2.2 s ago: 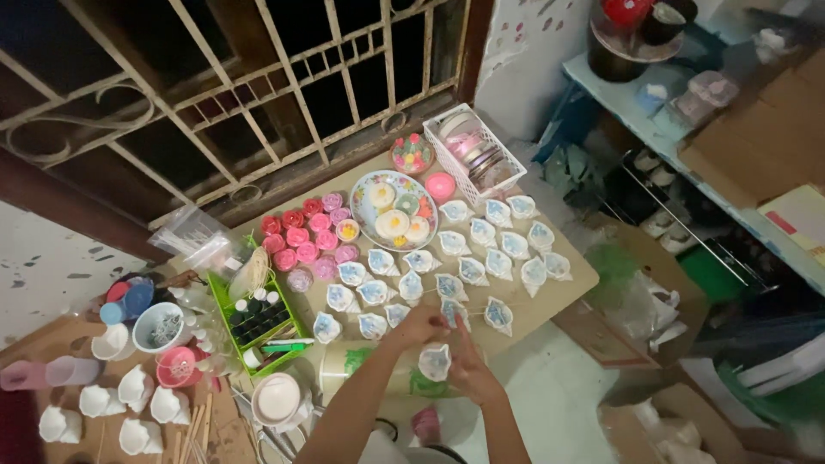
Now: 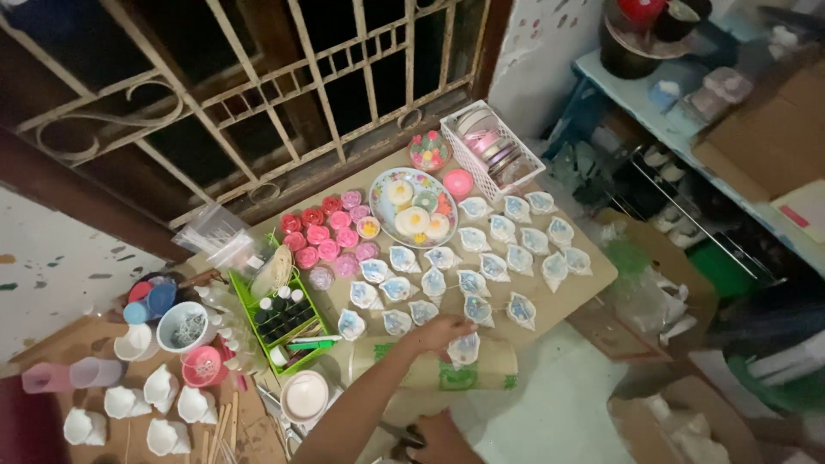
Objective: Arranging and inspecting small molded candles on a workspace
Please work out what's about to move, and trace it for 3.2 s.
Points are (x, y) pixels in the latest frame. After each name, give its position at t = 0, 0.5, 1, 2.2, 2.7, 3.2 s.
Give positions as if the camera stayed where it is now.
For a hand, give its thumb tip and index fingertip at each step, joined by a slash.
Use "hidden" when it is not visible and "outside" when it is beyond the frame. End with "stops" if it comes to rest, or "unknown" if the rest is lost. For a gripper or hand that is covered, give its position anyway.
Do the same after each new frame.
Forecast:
white and blue shell candle: (464, 348) (464, 348) (464, 348) (464, 348) (471, 360) (467, 364)
black-handled scissors: (404, 437) (459, 434) (433, 410) (464, 441) (443, 414) (578, 441)
left hand: (472, 328)/(469, 333) (479, 325)/(473, 330) (479, 324)/(471, 326) (481, 328)/(463, 334) (481, 340)/(474, 345) (471, 350)/(469, 348)
right hand: (421, 452)/(415, 426) (459, 443)/(458, 458) (437, 400)/(427, 433) (449, 437)/(468, 457) (441, 415)/(451, 430) outside/(600, 439)

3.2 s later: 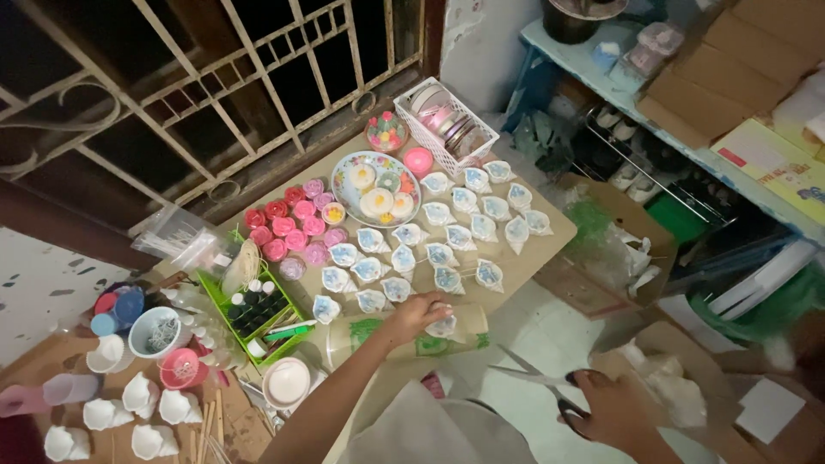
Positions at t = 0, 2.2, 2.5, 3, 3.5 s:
white and blue shell candle: (441, 322) (398, 258) (385, 264) (371, 265) (373, 277)
black-handled scissors: (554, 388) hidden (392, 381) stops
left hand: (447, 312)/(446, 311) (365, 247)/(397, 247) (343, 253)/(376, 243) (324, 259)/(366, 247) (323, 263)/(368, 252)

